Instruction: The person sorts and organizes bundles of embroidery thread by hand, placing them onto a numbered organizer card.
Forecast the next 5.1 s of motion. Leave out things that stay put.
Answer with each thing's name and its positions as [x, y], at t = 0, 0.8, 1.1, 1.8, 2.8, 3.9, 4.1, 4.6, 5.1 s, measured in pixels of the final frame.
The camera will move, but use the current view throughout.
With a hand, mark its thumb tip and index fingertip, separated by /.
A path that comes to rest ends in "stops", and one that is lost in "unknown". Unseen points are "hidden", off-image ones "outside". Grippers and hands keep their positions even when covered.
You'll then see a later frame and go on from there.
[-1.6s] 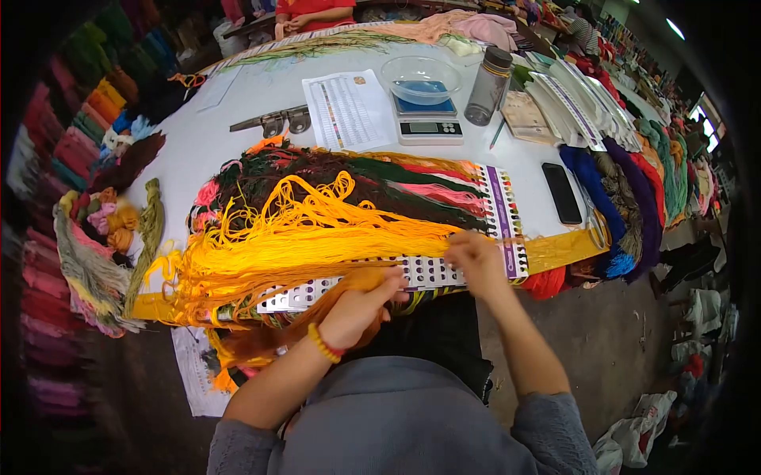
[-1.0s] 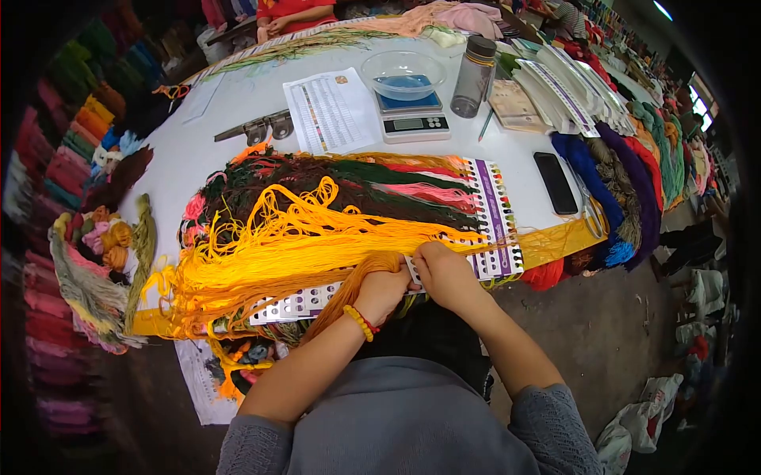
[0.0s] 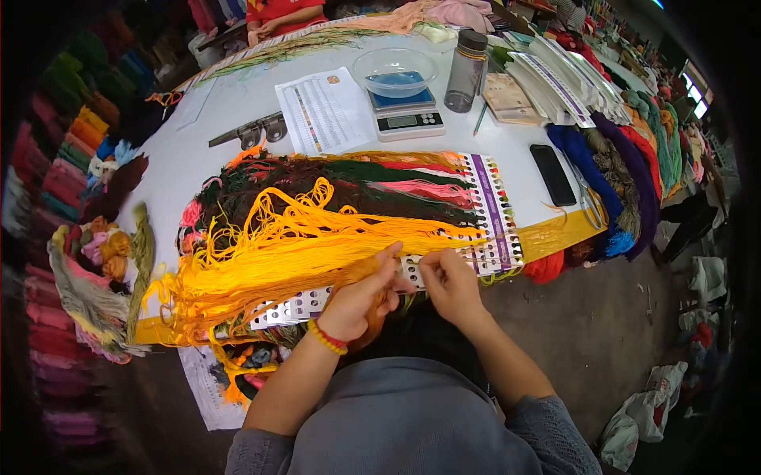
golden-brown thread bundle: [358, 272] [156, 340] [296, 342] [307, 330] [243, 364] [378, 260] [379, 260] [355, 266] [345, 265]
golden-brown thread strand: [410, 261] [334, 277] hidden hidden hidden hidden hidden hidden hidden
golden-brown thread strand: hidden hidden hidden hidden [514, 262] [474, 239] [474, 240] [430, 258] [409, 260]
left hand: [384, 261]/[405, 260] [118, 306]/[124, 295] [304, 329]/[328, 308] [325, 313]/[359, 301] [183, 349]/[190, 352] [421, 268]/[424, 268] [422, 265]/[427, 265] [391, 264]/[396, 266] [373, 253]/[387, 258]
right hand: [422, 269]/[426, 263] [403, 283]/[412, 257] [343, 334]/[344, 322] [344, 333]/[344, 332] [642, 192]/[638, 195] [429, 260]/[430, 257] [427, 260]/[430, 256] [433, 266]/[435, 260] [415, 278]/[424, 256]

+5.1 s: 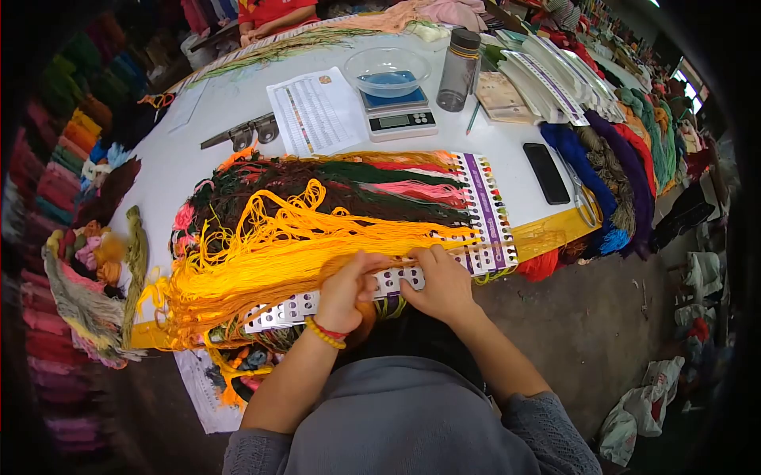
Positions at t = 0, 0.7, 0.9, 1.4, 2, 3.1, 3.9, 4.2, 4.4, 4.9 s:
golden-brown thread bundle: [338, 267] [212, 337] [316, 333] [306, 332] [304, 328] [296, 333] [196, 383] [194, 381] [314, 316] [385, 260]
golden-brown thread strand: [402, 261] [328, 281] hidden hidden hidden hidden hidden hidden hidden hidden
golden-brown thread strand: hidden hidden hidden hidden hidden [345, 328] [505, 260] [588, 218] [507, 220] [490, 230]
left hand: [366, 255]/[380, 260] [187, 317]/[198, 301] [338, 322]/[363, 303] [321, 313]/[360, 302] [334, 325]/[354, 304] [330, 325]/[344, 323] [148, 378]/[154, 382] [218, 361]/[228, 372] [338, 310]/[360, 306] [424, 263]/[432, 267]
right hand: [408, 280]/[417, 257] [385, 295]/[390, 277] [347, 338]/[346, 332] [351, 333]/[348, 329] [354, 328]/[355, 326] [354, 332]/[355, 332] [646, 192]/[643, 196] [619, 177]/[616, 172] [467, 238]/[465, 229] [436, 257]/[438, 253]

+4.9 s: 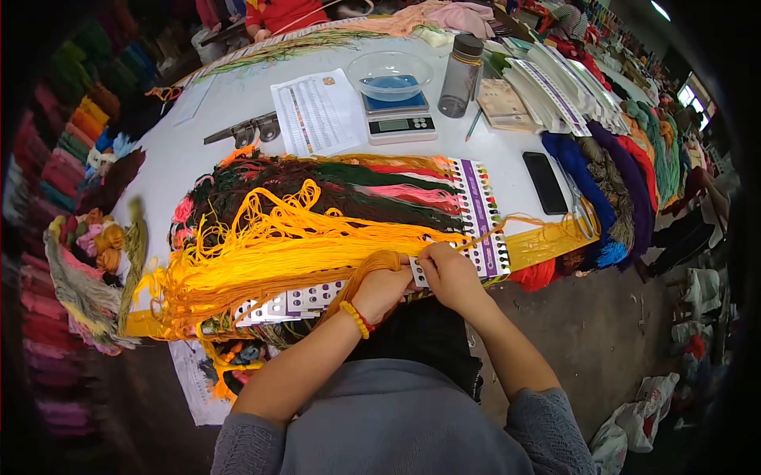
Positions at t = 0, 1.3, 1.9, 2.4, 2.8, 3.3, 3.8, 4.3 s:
golden-brown thread bundle: [375, 262] [329, 331] [245, 342] [297, 325] [300, 325] [278, 352] [251, 367] [374, 272]
golden-brown thread strand: [482, 237] [385, 269] hidden hidden hidden hidden hidden hidden
golden-brown thread strand: hidden hidden hidden hidden hidden [361, 320] [598, 250] [480, 254]
left hand: [413, 267]/[422, 271] [294, 269]/[301, 286] [262, 323]/[285, 302] [319, 311]/[351, 303] [329, 317]/[350, 306] [237, 322]/[246, 330] [212, 350]/[224, 355] [412, 270]/[418, 272]
right hand: [426, 261]/[428, 258] [413, 283]/[423, 260] [355, 318]/[355, 304] [346, 327]/[340, 327] [348, 325]/[347, 325] [445, 273]/[443, 278] [675, 198]/[668, 199] [437, 269]/[441, 257]

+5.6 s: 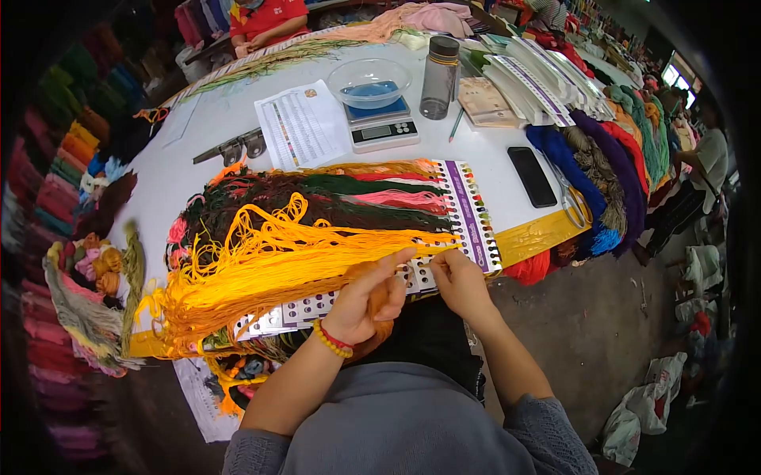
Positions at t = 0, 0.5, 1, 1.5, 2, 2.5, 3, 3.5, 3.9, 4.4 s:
golden-brown thread bundle: [372, 294] [340, 333] [200, 350] [305, 330] [296, 330] [294, 330] [296, 339] [293, 350] [221, 379] [367, 288]
golden-brown thread strand: [422, 260] [378, 274] [339, 285] hidden hidden hidden hidden hidden hidden hidden
golden-brown thread strand: hidden hidden hidden hidden hidden [336, 327] [332, 335] [348, 340] [502, 277] [460, 249]
left hand: [391, 268]/[403, 271] [313, 273]/[324, 290] [169, 313]/[177, 296] [321, 313]/[356, 308] [330, 325]/[339, 315] [322, 333]/[336, 310] [327, 351]/[340, 315] [313, 357]/[332, 345] [168, 370]/[175, 375] [393, 283]/[407, 288]
right hand: [434, 270]/[437, 264] [414, 286]/[422, 260] [396, 297]/[400, 271] [353, 328]/[349, 330] [352, 331]/[352, 335] [349, 333]/[348, 337] [343, 341]/[341, 338] [369, 326]/[376, 327] [654, 212]/[649, 213] [435, 274]/[439, 261]

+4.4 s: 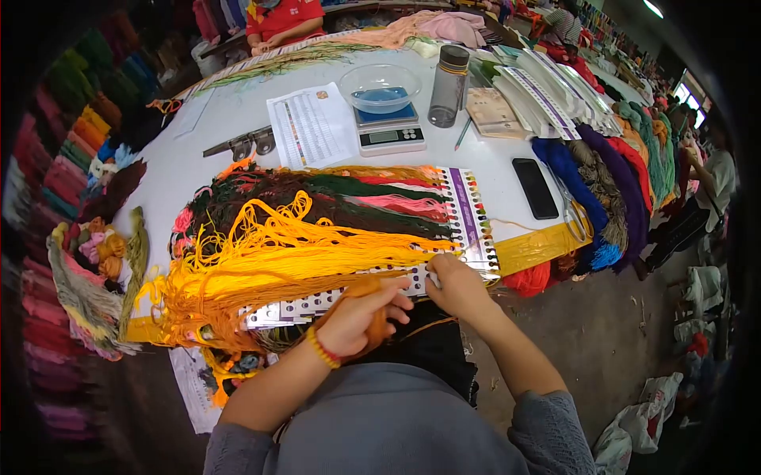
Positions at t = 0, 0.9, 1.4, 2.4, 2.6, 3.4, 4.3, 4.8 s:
golden-brown thread bundle: [364, 287] [392, 268] [386, 289] [152, 351] [176, 359] [309, 325] [300, 325] [300, 328]
golden-brown thread strand: [458, 255] [460, 247] [432, 262] [365, 279] hidden hidden hidden hidden
left hand: [390, 284]/[403, 289] [432, 267]/[436, 269] [405, 265]/[419, 267] [81, 323]/[85, 315] [134, 331]/[144, 324] [332, 305]/[364, 301] [337, 328]/[346, 308] [336, 333]/[344, 310]
right hand: [432, 279]/[437, 266] [435, 266]/[443, 261] [444, 271]/[447, 267] [423, 290]/[434, 265] [403, 297]/[408, 275] [347, 339]/[347, 333] [349, 332]/[349, 335] [348, 332]/[348, 335]

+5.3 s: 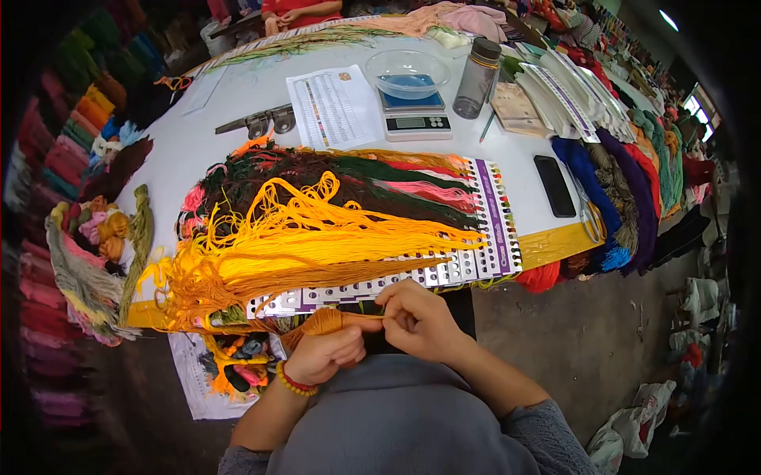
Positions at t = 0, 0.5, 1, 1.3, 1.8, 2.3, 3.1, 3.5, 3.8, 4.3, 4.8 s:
golden-brown thread bundle: [323, 322] [236, 360] [427, 264] [423, 255] [432, 250] [426, 263] [366, 325] [196, 324] [360, 308] [355, 307] [353, 309]
golden-brown thread strand: [369, 317] [568, 261] [493, 245] [475, 245] [473, 243] [472, 257] [419, 268] [409, 264] hidden hidden hidden
left hand: [351, 327]/[374, 325] [187, 349]/[197, 357] [461, 260]/[469, 267] [465, 251]/[468, 261] [473, 253]/[478, 255] [446, 250]/[458, 250] [335, 265]/[342, 286] [150, 272]/[157, 255] [386, 295]/[411, 285] stops
right hand: [390, 320]/[394, 319] [682, 239]/[678, 240] [480, 255]/[480, 255] [476, 255]/[479, 253] [481, 255]/[487, 250] [480, 264]/[484, 257] [467, 274]/[474, 251] [463, 275]/[470, 255] [392, 321]/[391, 317] [388, 321]/[386, 317] [384, 315]/[381, 315]

